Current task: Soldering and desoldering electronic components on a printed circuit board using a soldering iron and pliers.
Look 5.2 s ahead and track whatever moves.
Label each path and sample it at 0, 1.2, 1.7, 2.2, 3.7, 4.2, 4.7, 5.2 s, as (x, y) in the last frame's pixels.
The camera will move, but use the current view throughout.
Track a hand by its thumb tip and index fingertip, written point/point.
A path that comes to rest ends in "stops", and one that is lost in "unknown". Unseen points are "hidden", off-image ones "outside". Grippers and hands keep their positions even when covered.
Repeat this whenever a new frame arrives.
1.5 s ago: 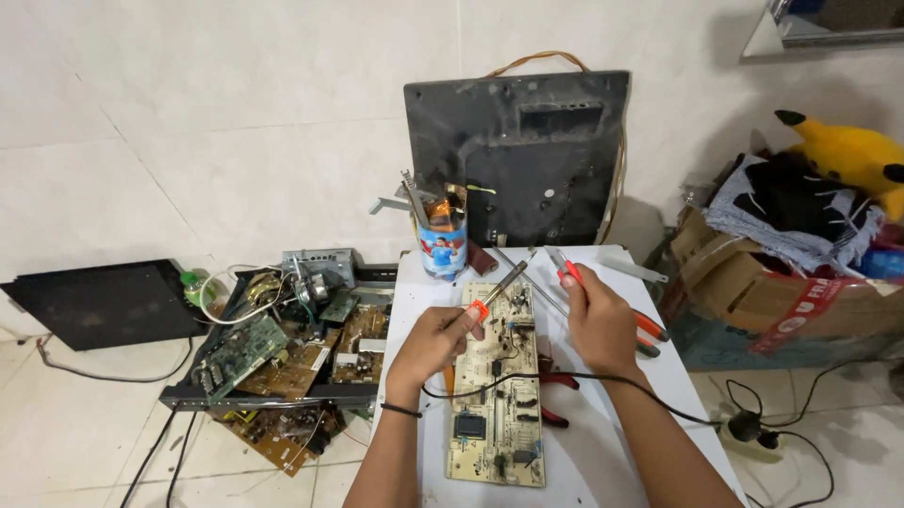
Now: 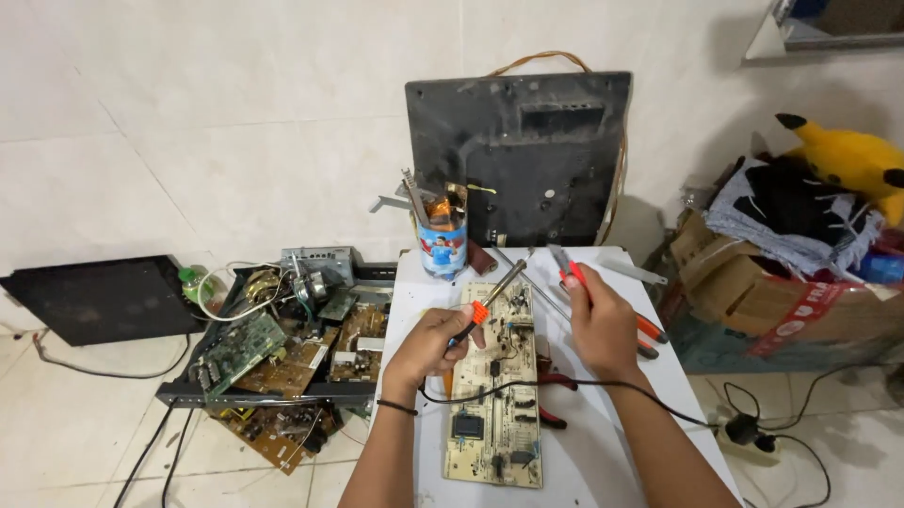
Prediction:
left hand: (474, 304)/(472, 341) (477, 304)/(465, 347) (463, 297)/(472, 332) (481, 320)/(476, 336) (481, 333)/(467, 324) (479, 334)/(466, 323) (474, 329)/(464, 321) (475, 320)/(469, 323)

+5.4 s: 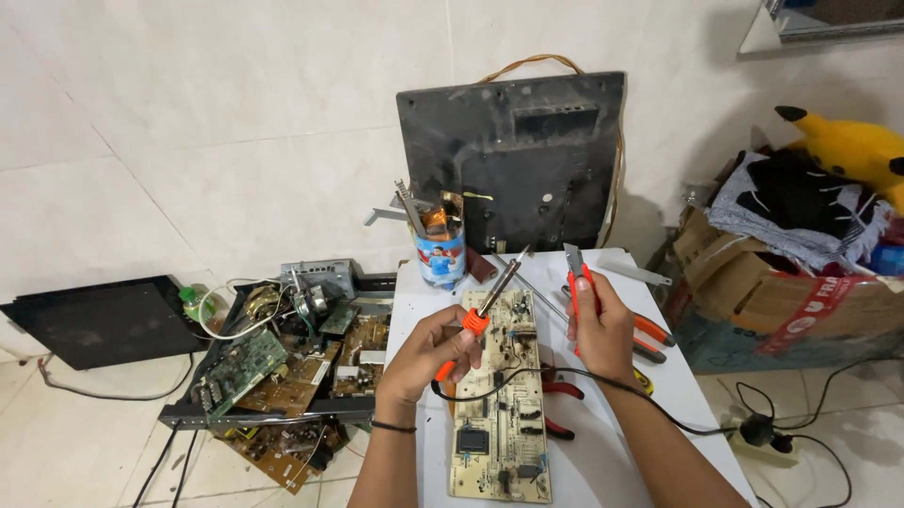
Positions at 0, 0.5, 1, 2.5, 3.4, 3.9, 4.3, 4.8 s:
orange soldering iron: (473, 322) (471, 319) (469, 318) (453, 299) (540, 276) (599, 293) (565, 326) (531, 348)
red utility knife: (582, 285) (579, 288) (575, 290) (554, 314) (532, 323) stops
left hand: (475, 331)/(475, 338) (464, 319)/(481, 336) (456, 311)/(479, 337) (446, 306)/(471, 314) (472, 312)/(497, 322) (456, 317)/(446, 306) (465, 330)/(464, 320) (455, 327)/(458, 320)
right hand: (584, 281)/(569, 283) (582, 282)/(564, 282) (580, 281)/(563, 283) (546, 324)/(558, 296) (559, 310)/(557, 285) (633, 279)/(618, 284) (590, 307)/(592, 319) (544, 328)/(549, 353)

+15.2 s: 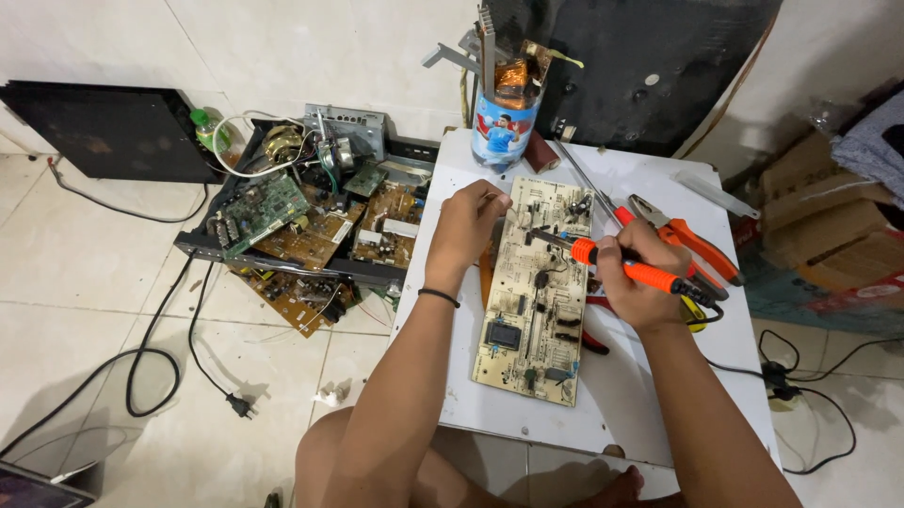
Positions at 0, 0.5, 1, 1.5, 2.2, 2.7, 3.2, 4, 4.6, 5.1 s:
orange soldering iron: (583, 250) (583, 250) (580, 252) (574, 250) (576, 250) (594, 247) (605, 245) (611, 237) (608, 232) (603, 227)
right hand: (616, 232)/(615, 266) (616, 233)/(619, 267) (610, 232)/(617, 267) (605, 233)/(613, 265) (608, 234)/(614, 268) (619, 229)/(620, 266) (628, 224)/(630, 256) (633, 216)/(630, 246) (631, 214)/(627, 243) (625, 213)/(618, 240)

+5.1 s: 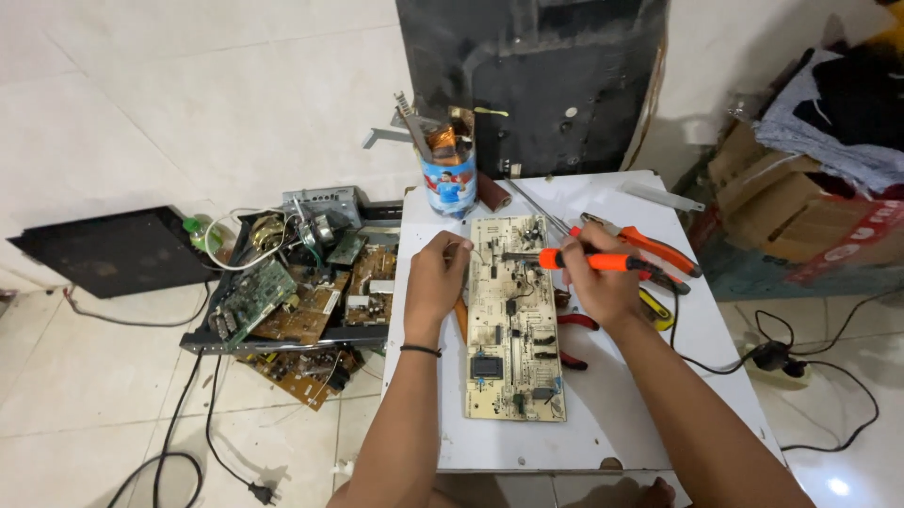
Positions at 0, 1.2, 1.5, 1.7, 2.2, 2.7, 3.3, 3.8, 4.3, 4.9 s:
orange soldering iron: (551, 258) (547, 258) (546, 257) (543, 254) (553, 252) (550, 253) (550, 254) (557, 253) (554, 258) (568, 240)
right hand: (566, 242)/(567, 267) (562, 239)/(566, 267) (556, 240)/(563, 262) (545, 243)/(562, 255) (569, 237)/(573, 259) (567, 233)/(572, 259) (565, 238)/(569, 261) (572, 243)/(579, 264) (569, 246)/(575, 268) (585, 226)/(589, 240)

